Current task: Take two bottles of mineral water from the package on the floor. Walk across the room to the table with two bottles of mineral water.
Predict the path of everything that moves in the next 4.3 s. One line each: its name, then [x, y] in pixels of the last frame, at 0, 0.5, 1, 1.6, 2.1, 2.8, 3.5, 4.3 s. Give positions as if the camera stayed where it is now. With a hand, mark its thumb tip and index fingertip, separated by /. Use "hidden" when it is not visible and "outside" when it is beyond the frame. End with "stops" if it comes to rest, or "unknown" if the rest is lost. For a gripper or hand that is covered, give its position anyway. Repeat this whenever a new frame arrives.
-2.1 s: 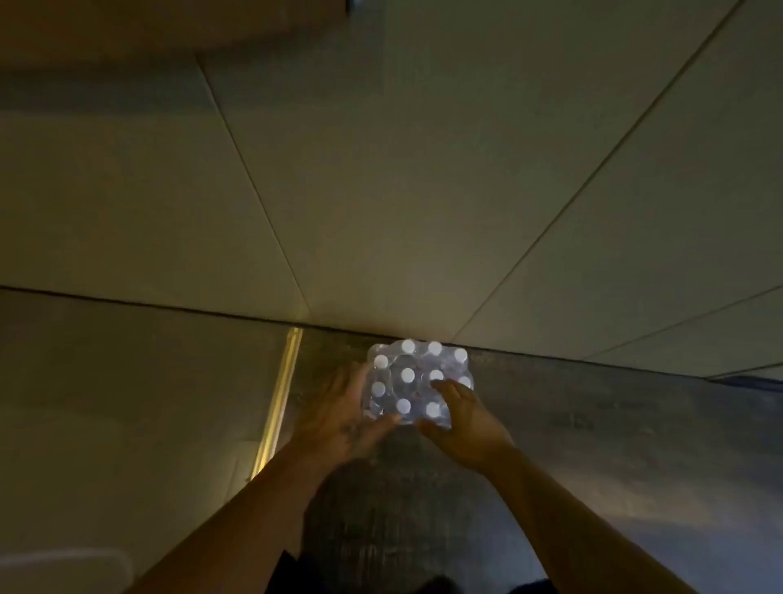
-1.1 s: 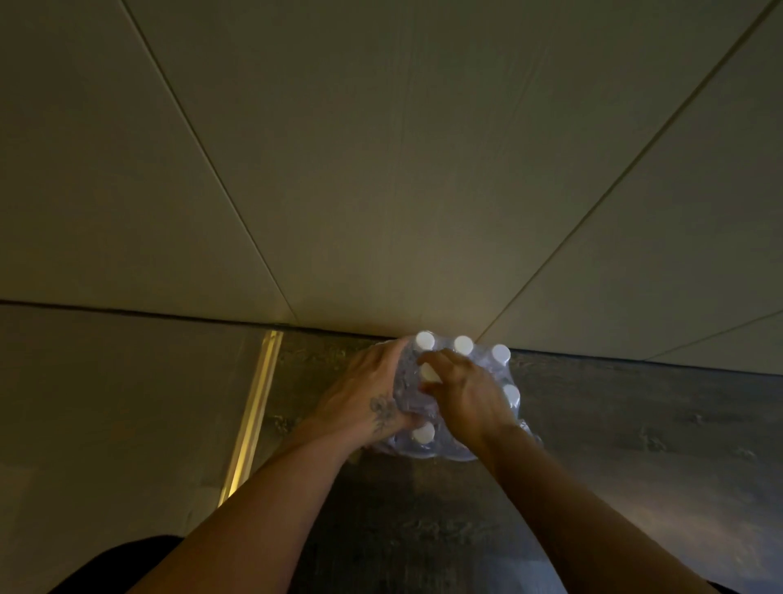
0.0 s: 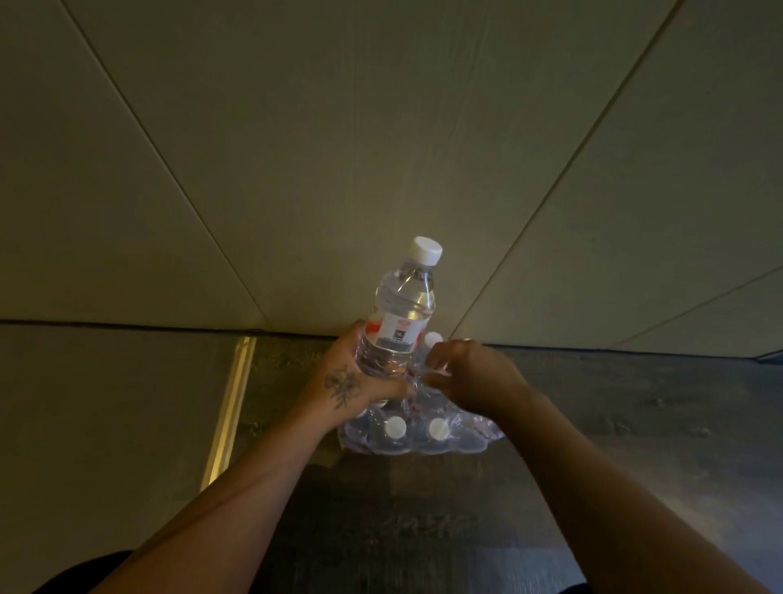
clear water bottle with red and white label: [398, 316] [392, 308] [386, 302] [388, 295] [395, 298] [415, 279] hidden hidden
clear water bottle with red and white label: [431, 385] [433, 379] [449, 316] [438, 313] [445, 315] [490, 299] hidden hidden
left hand: [419, 390]/[395, 333] [420, 380]/[391, 321] [420, 379]/[396, 317] [424, 369]/[405, 317] [430, 374]/[405, 315] [461, 393]/[412, 323] unknown
right hand: [425, 374]/[430, 366] [433, 376]/[431, 353] [461, 281]/[462, 250] [423, 308]/[437, 269] [414, 346]/[430, 317] [456, 386]/[471, 342] unknown

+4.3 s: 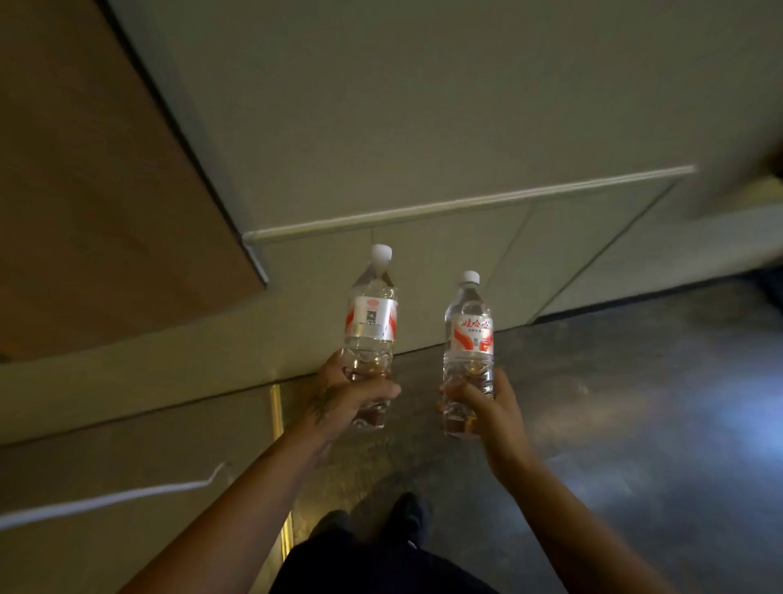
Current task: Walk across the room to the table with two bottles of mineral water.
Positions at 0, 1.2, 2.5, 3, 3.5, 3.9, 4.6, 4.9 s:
clear water bottle with red and white label: [369, 338] outside outside outside outside outside outside outside
clear water bottle with red and white label: [469, 355] outside outside outside outside outside outside outside
left hand: [401, 390]/[382, 355] outside outside outside outside outside outside outside
right hand: [452, 392]/[460, 370] outside outside outside outside outside outside outside

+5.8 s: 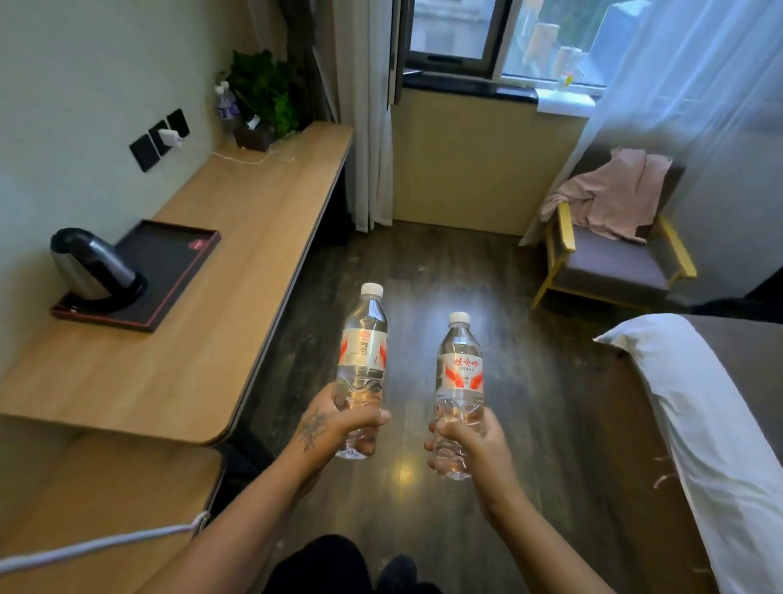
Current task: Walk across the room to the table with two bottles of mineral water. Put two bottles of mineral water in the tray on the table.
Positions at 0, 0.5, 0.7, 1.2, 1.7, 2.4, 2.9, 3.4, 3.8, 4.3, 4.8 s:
clear water bottle with red and white label: [362, 370] [384, 215] [391, 181] [415, 137] [408, 125] [309, 148] [260, 167] [206, 177] [183, 181] [132, 177] [127, 207]
clear water bottle with red and white label: [459, 394] [446, 243] [445, 207] [455, 160] [448, 143] [343, 144] [292, 161] [244, 163] [214, 167] [164, 161] [147, 199]
left hand: [389, 418]/[375, 396] [401, 234]/[392, 238] [405, 196]/[397, 201] [430, 146]/[419, 156] [423, 130]/[411, 142] [339, 149]/[322, 164] [292, 161]/[273, 179] [239, 171]/[224, 189] [218, 174]/[208, 193] [149, 161]/[142, 189] [149, 203]/[123, 209]
right hand: [436, 434]/[447, 413] [429, 262]/[439, 259] [430, 222]/[440, 222] [445, 169]/[450, 172] [439, 150]/[444, 155] [351, 155]/[346, 157] [305, 170]/[297, 173] [254, 172]/[250, 180] [230, 176]/[224, 182] [182, 169]/[168, 170] [164, 211]/[141, 204]

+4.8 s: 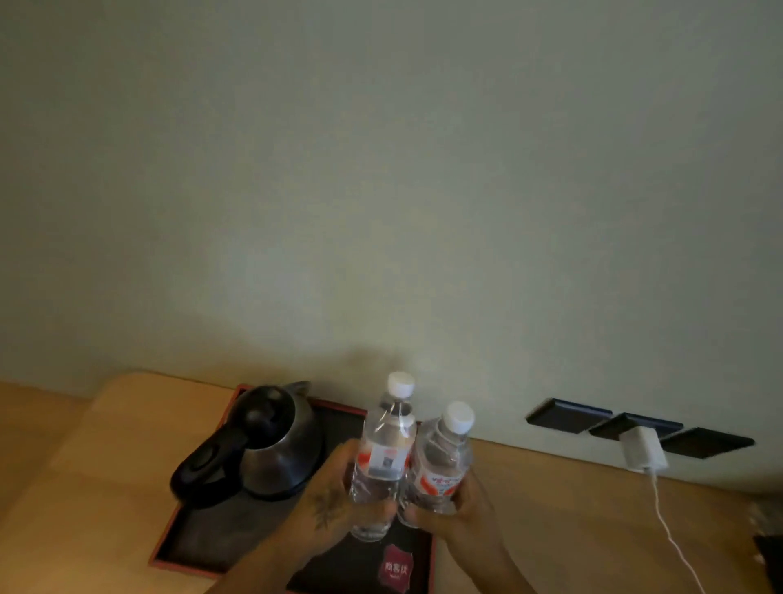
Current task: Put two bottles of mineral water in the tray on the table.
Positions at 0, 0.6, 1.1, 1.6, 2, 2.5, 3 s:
clear water bottle with red and white label: [383, 458] [392, 430] [391, 428] [398, 402] [394, 436] [394, 441] [397, 434]
clear water bottle with red and white label: [438, 468] [443, 445] [438, 439] [433, 410] [435, 441] stops
left hand: [397, 505]/[384, 447] [400, 464]/[397, 414] [399, 459]/[394, 406] [405, 398]/[434, 380] [404, 415]/[418, 399] [408, 429]/[405, 394] [407, 424]/[405, 393]
right hand: [406, 522]/[429, 454] [416, 476]/[434, 441] [408, 469]/[437, 429] [444, 408]/[439, 372] [447, 415]/[441, 397] [440, 411]/[440, 391] [459, 418]/[459, 397]

